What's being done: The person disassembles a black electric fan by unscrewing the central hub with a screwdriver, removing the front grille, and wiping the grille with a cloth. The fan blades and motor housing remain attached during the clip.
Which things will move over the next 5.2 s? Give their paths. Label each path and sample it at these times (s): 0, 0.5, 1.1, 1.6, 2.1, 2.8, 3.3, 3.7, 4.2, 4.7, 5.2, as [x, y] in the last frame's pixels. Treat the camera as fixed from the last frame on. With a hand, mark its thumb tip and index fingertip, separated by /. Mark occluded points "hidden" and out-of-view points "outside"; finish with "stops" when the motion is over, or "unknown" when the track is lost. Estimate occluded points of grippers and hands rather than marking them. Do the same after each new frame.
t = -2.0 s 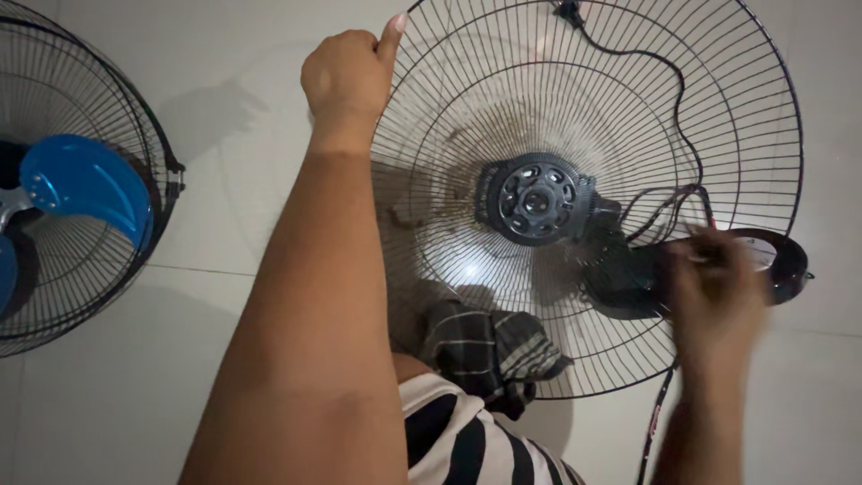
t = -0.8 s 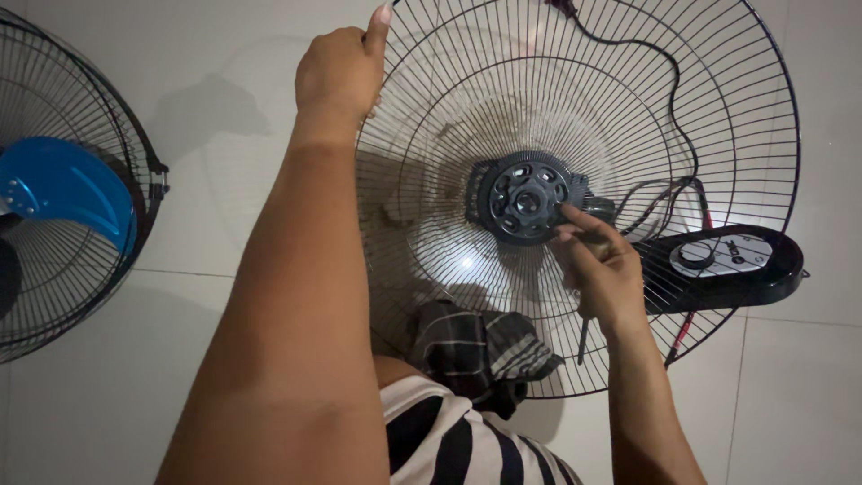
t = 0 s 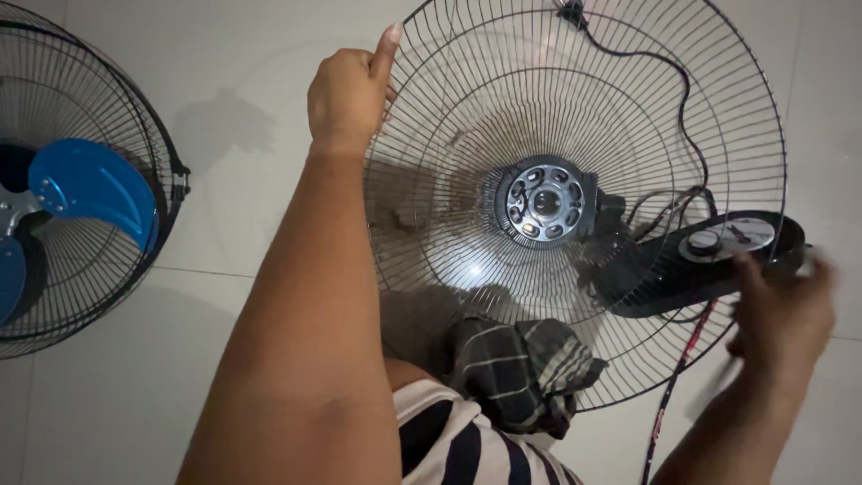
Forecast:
black wire rear fan grille: [545, 202] [538, 202] [528, 198] [522, 195] [541, 170] [535, 187] [537, 198] [533, 198] [526, 198] [505, 210] [493, 217]
black fan motor body with control base: [617, 253] [611, 250] [600, 248] [598, 244] [603, 225] [607, 239] [627, 249] [629, 252] [605, 248] [588, 255] [572, 270]
screwdriver: [734, 357] [747, 375] [749, 363] [731, 348] [687, 299] [633, 275] [590, 322] [588, 321] [599, 321] [647, 329] [740, 382]
black plastic locking nut: [545, 203] [537, 203] [525, 199] [519, 197] [543, 170] [533, 190] [531, 201] [528, 201] [521, 202] [494, 218] [477, 227]
left hand: [396, 26]/[386, 99] [388, 20]/[377, 93] [363, 25]/[358, 97] [360, 21]/[353, 93] [377, 15]/[359, 69] [376, 11]/[367, 87] [383, 8]/[369, 79] [381, 7]/[370, 77] [380, 6]/[372, 61] [381, 7]/[364, 46] [374, 8]/[366, 46]
right hand: [739, 258]/[785, 251] [753, 276]/[774, 277] [735, 263]/[761, 264] [759, 232]/[782, 214] [796, 220]/[794, 199] [738, 241]/[732, 240] [571, 228]/[579, 221] [569, 230]/[578, 219] [602, 239]/[614, 221] [704, 251]/[717, 233] outside/[853, 290]

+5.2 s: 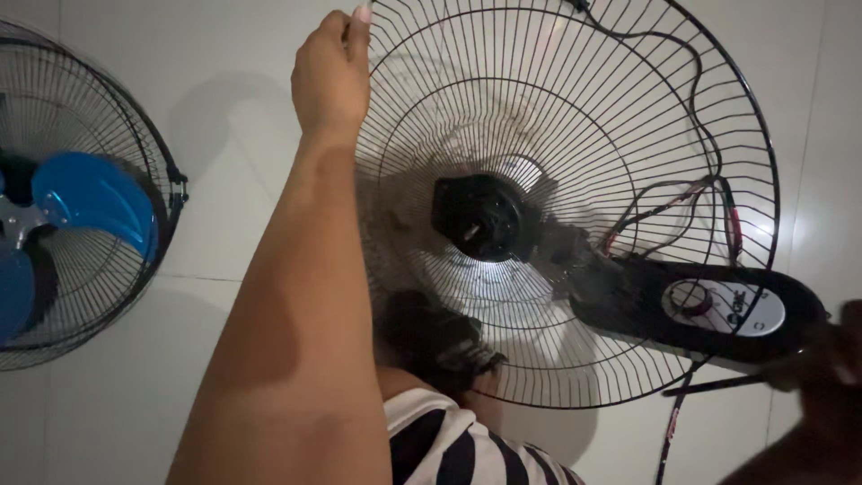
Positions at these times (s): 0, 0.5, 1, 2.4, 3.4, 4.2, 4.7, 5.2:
black wire rear fan grille: [496, 216] [482, 213] [487, 211] [717, 102] [525, 46] [399, 54] [365, 105] [381, 16]
black fan motor body with control base: [579, 267] [566, 261] [563, 260] [611, 194] [457, 198] [451, 204] [440, 185] [437, 158]
screwdriver: [761, 379] [692, 349] [682, 349] hidden [557, 256] [552, 261] [534, 233] [533, 229]
black plastic locking nut: [480, 226] [469, 221] [466, 219] hidden hidden hidden hidden [347, 30]
left hand: [363, 12]/[359, 51] [388, 12]/[318, 29] outside outside [349, 108]/outside [119, 55]/[215, 143] outside/[401, 43] [564, 212]/[558, 7]
right hand: outside [696, 287]/[696, 252] [686, 293]/[689, 259] [475, 312]/[502, 284] [508, 175]/[526, 125] [492, 190]/[529, 114] [516, 141]/[510, 117] [529, 106]/[503, 123]

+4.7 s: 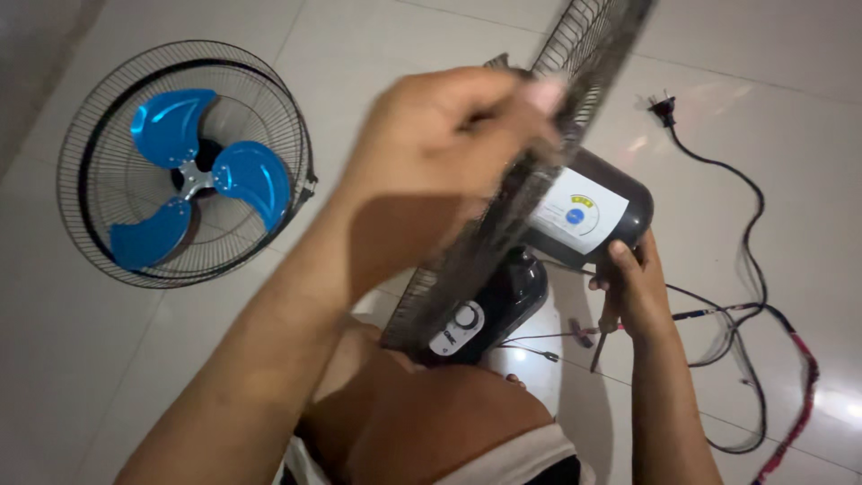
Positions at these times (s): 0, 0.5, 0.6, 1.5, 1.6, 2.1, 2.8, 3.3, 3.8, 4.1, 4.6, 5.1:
black wire rear fan grille: [525, 182] [541, 125] [545, 124] [581, 178] [586, 182] [594, 183] [598, 171] [600, 183] [589, 186] [590, 198] [581, 193] [589, 195]
black fan motor body with control base: [532, 256] [536, 233] [537, 235] [561, 281] [564, 281] [561, 287] [574, 275] [608, 293] [596, 316] stops
screwdriver: [607, 323] [607, 322] [607, 322] [606, 321] [608, 326] [604, 316] [614, 295] [580, 261] [549, 230] stops
black plastic locking nut: hidden [514, 127] [527, 119] [576, 169] [580, 172] [584, 174] [593, 163] [591, 175] [577, 186] [577, 186] [571, 185] [587, 188]
left hand: [559, 87]/[554, 149] [641, 304]/[677, 152] [654, 329]/[693, 178] [613, 166]/[613, 132] [576, 186]/[570, 134] [577, 196]/[564, 160] [599, 158]/[574, 136] [592, 164]/[566, 179] [496, 196]/[473, 177] [440, 242]/[443, 238] [433, 262]/[454, 238] [439, 263]/[457, 233]
right hand: [614, 241]/[614, 219] [635, 215]/[606, 223] [642, 219]/[608, 228] [656, 240]/[605, 259] [660, 238]/[604, 256] [646, 245]/[597, 251] [661, 218]/[610, 234] [651, 227]/[639, 228] [740, 272]/[744, 253] [801, 187]/[839, 127] [544, 206]/[596, 167] [591, 203]/[563, 176]

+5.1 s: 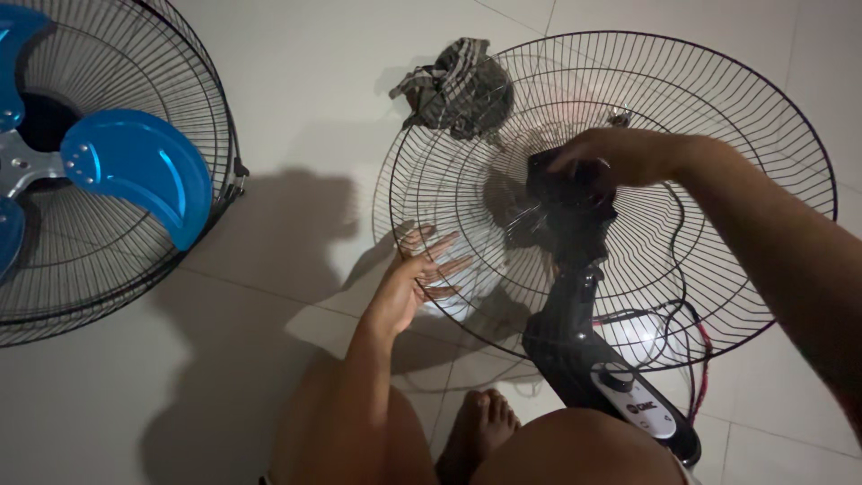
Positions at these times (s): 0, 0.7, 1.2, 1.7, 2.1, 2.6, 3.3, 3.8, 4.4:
black wire rear fan grille: [572, 182] [570, 181] [569, 175] [563, 183] [555, 187] [551, 183] [593, 181] [609, 171] [613, 180]
black fan motor body with control base: [571, 296] [571, 296] [571, 296] [571, 296] [571, 296] [571, 296] [581, 292] [587, 286] [586, 285]
black plastic locking nut: [572, 175] [566, 172] [570, 168] [564, 172] [555, 182] [541, 175] [589, 177] [606, 170] [613, 175]
left hand: [427, 263]/[433, 225] [427, 260]/[430, 224] [428, 252]/[428, 222] [422, 221]/[370, 188] [400, 229]/[403, 233] [396, 234]/[381, 214] [446, 233]/[413, 186] [462, 239]/[431, 184] [470, 239]/[438, 178]
right hand: [583, 190]/[545, 162] [590, 185]/[556, 169] [562, 204]/[578, 155] [562, 196]/[546, 149] [553, 215]/[523, 183] [546, 206]/[528, 153] [589, 204]/[584, 164] [600, 196]/[614, 155] [609, 191]/[609, 151]

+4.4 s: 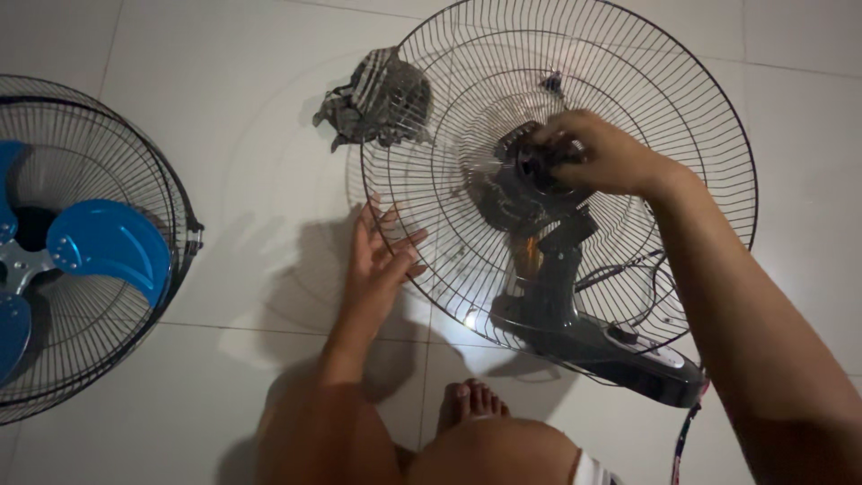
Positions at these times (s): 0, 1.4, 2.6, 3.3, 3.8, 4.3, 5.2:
right hand: [545, 176]/[542, 135] [535, 162]/[560, 136] [547, 171]/[545, 124] [544, 174]/[558, 138] [544, 175]/[544, 135] [543, 172]/[537, 136] [545, 169]/[544, 134]

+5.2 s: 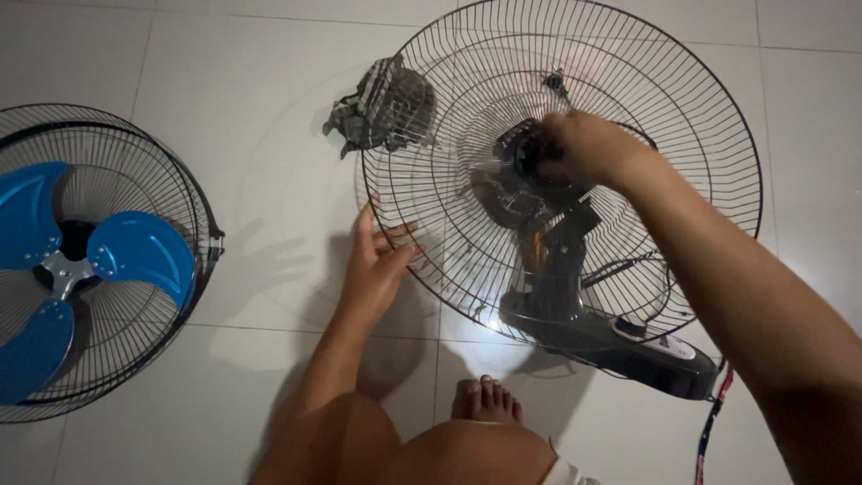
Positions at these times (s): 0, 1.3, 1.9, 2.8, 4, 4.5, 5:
black wire rear fan grille: [545, 156] [529, 161] [539, 163] [539, 159] [485, 98] [366, 103] [231, 122]
black plastic locking nut: [544, 148] [527, 150] [668, 93] [635, 279] hidden hidden hidden
left hand: [406, 246]/[376, 197] [393, 236]/[349, 184] [390, 236]/[349, 185] [376, 217]/[372, 201] [284, 208]/[297, 172] [192, 254]/[192, 210] [103, 322]/[56, 284]
right hand: [542, 170]/[541, 136] [520, 178]/[536, 131] [659, 117]/[680, 73] [762, 198]/[724, 185] [666, 168]/[683, 124] [599, 179]/[587, 162] [448, 110]/[446, 97]

